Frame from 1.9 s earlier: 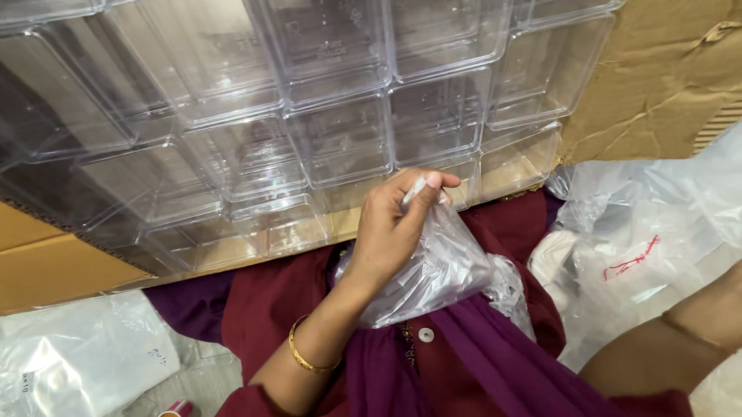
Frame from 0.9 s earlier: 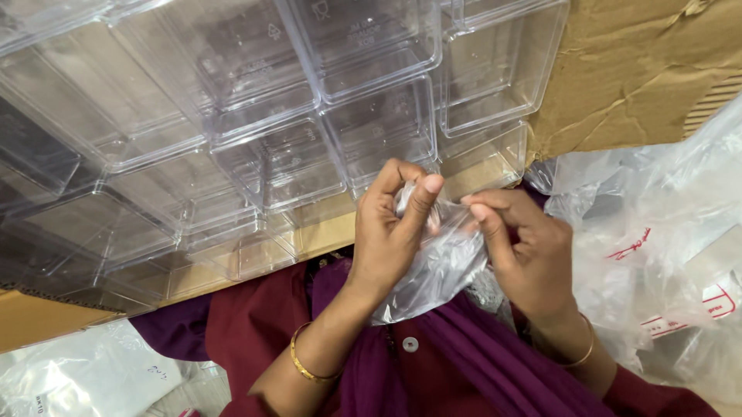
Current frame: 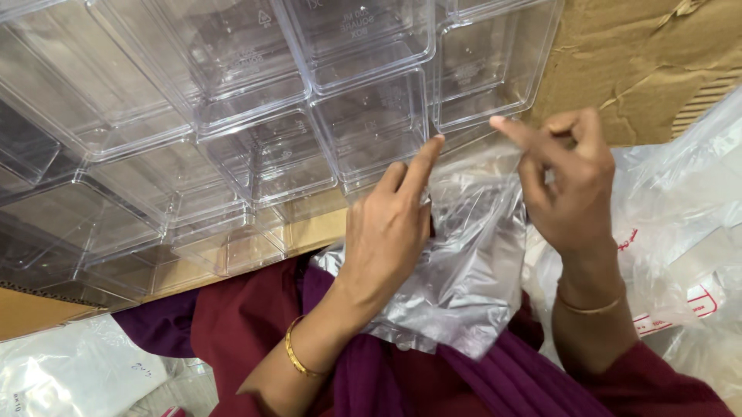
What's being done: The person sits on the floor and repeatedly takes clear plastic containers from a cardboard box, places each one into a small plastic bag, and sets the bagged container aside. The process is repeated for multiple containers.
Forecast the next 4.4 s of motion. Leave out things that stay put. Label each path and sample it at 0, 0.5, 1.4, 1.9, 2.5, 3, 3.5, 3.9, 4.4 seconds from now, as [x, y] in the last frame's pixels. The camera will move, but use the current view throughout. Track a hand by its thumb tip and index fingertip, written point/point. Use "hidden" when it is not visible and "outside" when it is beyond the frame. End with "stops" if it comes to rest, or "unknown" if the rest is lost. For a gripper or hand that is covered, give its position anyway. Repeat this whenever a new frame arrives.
clear plastic container: [475, 156] [486, 159] [429, 250] [396, 284] [418, 262] [433, 262] [435, 278] [439, 274] [453, 276]
clear plastic lid: hidden hidden [522, 204] [490, 225] [473, 242] [485, 263] [485, 275] [484, 268] [493, 278]
bunch of thin plastic bags: [452, 266] [463, 266] [272, 265] [308, 298] [346, 309] [332, 303] [329, 304] [328, 300] [317, 292]
left hand: [419, 201]/[433, 145] [436, 191]/[438, 129] [415, 305]/[407, 243] [340, 321]/[372, 251] [385, 229]/[438, 247] [409, 228]/[449, 255] [416, 241]/[454, 258] [421, 243]/[453, 256] [451, 256]/[446, 261]
right hand: [537, 161]/[508, 128] [538, 159]/[527, 128] [565, 171]/[566, 165] [492, 242]/[475, 225] [499, 263]/[500, 213] [470, 331]/[486, 181] [479, 340]/[483, 197] [482, 334]/[481, 199] [473, 340]/[494, 199]

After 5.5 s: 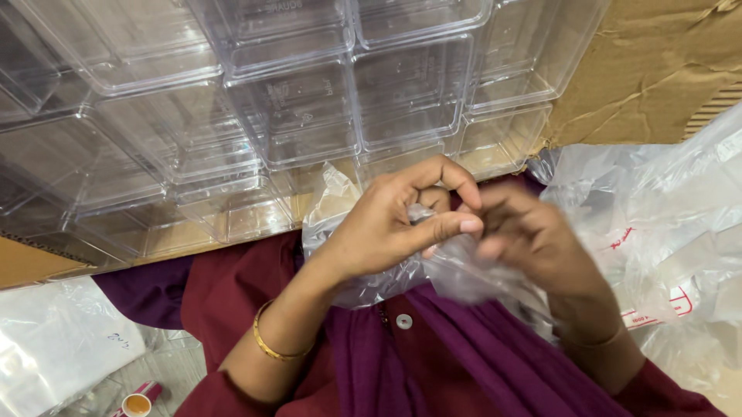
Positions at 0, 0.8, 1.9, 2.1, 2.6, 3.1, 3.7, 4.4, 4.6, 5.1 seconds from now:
clear plastic container: [504, 141] [504, 141] [511, 138] [492, 155] [453, 276] [404, 255] [432, 238] [349, 266] [345, 279] [327, 303]
clear plastic lid: hidden hidden hidden hidden [498, 247] [529, 183] [513, 266] [439, 243] [400, 267] [384, 281]
bunch of thin plastic bags: [417, 261] [577, 180] [549, 198] [423, 278] [331, 258] [321, 275] [334, 264] [277, 298] [265, 308] [255, 315]
left hand: [470, 223]/[467, 203] [475, 156]/[471, 117] [465, 182]/[486, 169] [370, 269]/[388, 271] [438, 281]/[468, 225] [377, 242]/[431, 243] [407, 209]/[453, 229] [341, 245]/[388, 249] [339, 259]/[384, 242] [333, 277]/[384, 255]
right hand: [488, 252]/[479, 238] [599, 137]/[616, 134] [534, 174]/[564, 109] [509, 194]/[554, 132] [542, 239]/[504, 193] [550, 203]/[549, 188] [501, 262]/[519, 210] [431, 304]/[432, 162] [412, 325]/[397, 183] [405, 332]/[365, 214]

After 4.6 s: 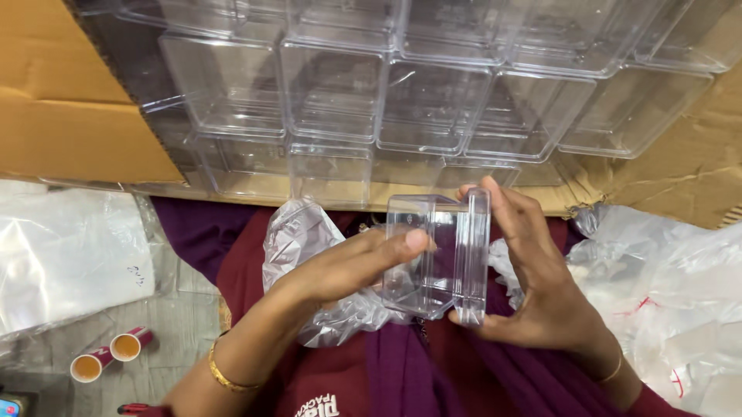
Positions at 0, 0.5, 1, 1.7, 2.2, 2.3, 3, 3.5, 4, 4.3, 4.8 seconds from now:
clear plastic container: [422, 255] [409, 269] [400, 275] [395, 242] [431, 172] [425, 139] [330, 111] [330, 111] [346, 131] [363, 216] [434, 313]
clear plastic lid: [473, 257] [443, 271] [432, 277] [436, 243] [476, 176] [471, 141] [329, 100] [329, 100] hidden hidden hidden
bunch of thin plastic bags: [315, 272] [304, 276] [296, 281] [219, 244] [266, 238] [267, 235] [316, 263] [374, 249] [278, 200] [264, 228] [319, 207]
thin clear plastic bag: hidden hidden hidden hidden hidden hidden hidden hidden [377, 155] [373, 218] [442, 292]
left hand: [413, 240]/[431, 246] [404, 253]/[429, 257] [397, 259]/[407, 280] [388, 271]/[368, 204] [363, 211]/[351, 167] [361, 197]/[345, 151] [345, 268]/[356, 258] [306, 229]/[294, 215] [286, 123]/[299, 85] [300, 173]/[311, 158] [396, 147]/[394, 135]
right hand: [457, 320]/[494, 183] [445, 328]/[451, 204] [431, 336]/[441, 208] [412, 281]/[419, 190] [455, 197]/[485, 128] [450, 177]/[481, 111] [368, 266]/[337, 202] [510, 223]/[475, 237] [417, 125]/[418, 109] [407, 164]/[400, 148] [491, 252]/[467, 235]

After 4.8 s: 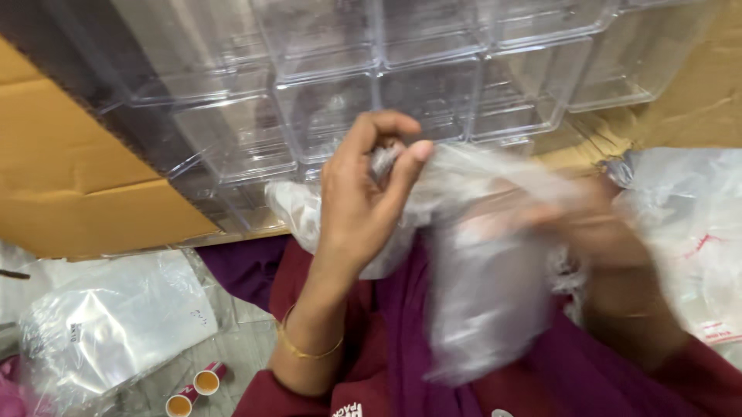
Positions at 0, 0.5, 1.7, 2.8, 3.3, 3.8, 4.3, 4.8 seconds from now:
bunch of thin plastic bags: [354, 226] [461, 233] [485, 231] [440, 294] [503, 226] [521, 226] [521, 237] [502, 207]
thin clear plastic bag: hidden hidden [538, 215] [491, 248] [736, 289] hidden hidden hidden
left hand: [412, 152]/[408, 140] [454, 170]/[474, 163] [450, 194]/[439, 205] [443, 203]/[443, 199] [518, 186]/[523, 184] [511, 176]/[524, 166] [489, 203]/[492, 234] [443, 180]/[455, 147]
right hand: [531, 229]/[502, 216] [678, 198]/[684, 166] [591, 202]/[582, 223] [523, 203]/[509, 196] outside outside [554, 200]/[536, 209] [557, 176]/[548, 148]

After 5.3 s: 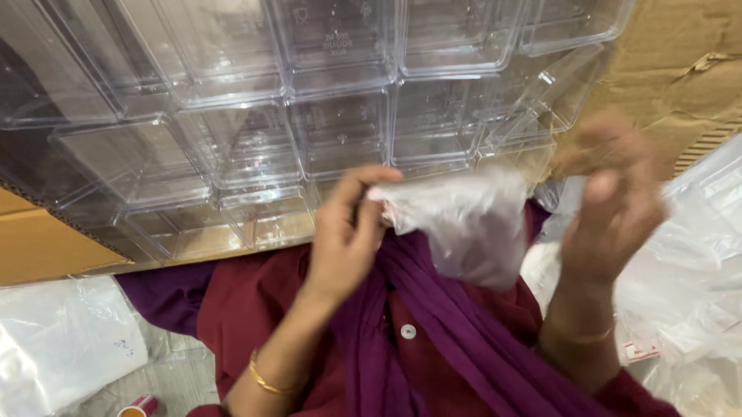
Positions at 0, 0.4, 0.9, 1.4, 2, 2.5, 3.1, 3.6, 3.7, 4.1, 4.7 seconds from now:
bunch of thin plastic bags: [464, 220] [267, 68] [564, 106] [384, 93] [449, 96] [470, 101] [299, 132] [412, 329] [367, 307] [361, 298] [412, 231]
clear plastic container: [539, 98] [539, 98] [505, 213] [406, 258] [409, 265] [415, 273] [353, 239] [341, 201] [341, 201] [341, 201] [412, 177]
clear plastic lid: hidden hidden hidden [503, 223] [452, 268] [447, 271] hidden hidden hidden hidden hidden
left hand: [373, 196]/[381, 167] [366, 227]/[359, 183] [460, 220]/[469, 168] [342, 208]/[405, 189] [393, 202]/[456, 213] [399, 214]/[445, 216] [234, 290]/[222, 236] [375, 293]/[399, 295] [342, 258]/[368, 241] [318, 222]/[337, 200] [353, 204]/[356, 193]
right hand: [584, 157]/[588, 119] [503, 116]/[607, 49] [574, 219]/[532, 136] [509, 246]/[519, 203] [455, 323]/[469, 203] [445, 328]/[463, 205] [344, 272]/[384, 204] [434, 295]/[398, 260] [430, 324]/[401, 295] [440, 339]/[414, 304] [475, 194]/[451, 169]

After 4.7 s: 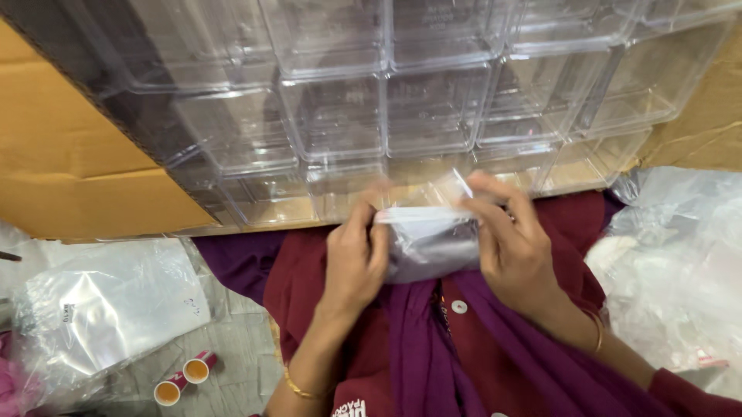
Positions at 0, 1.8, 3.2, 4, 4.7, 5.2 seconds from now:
crumpled plastic scrap: hidden hidden [569, 226] [553, 221] [555, 251] [505, 245]
left hand: [380, 217]/[383, 207] [580, 307]/[600, 301] [471, 195]/[475, 196] [504, 252]/[517, 237] [511, 269]/[510, 282] [511, 261]/[512, 246]
right hand: [481, 218]/[461, 197] outside [693, 243]/[679, 245] [686, 205]/[697, 191] [592, 240]/[587, 227] [533, 237]/[532, 232]

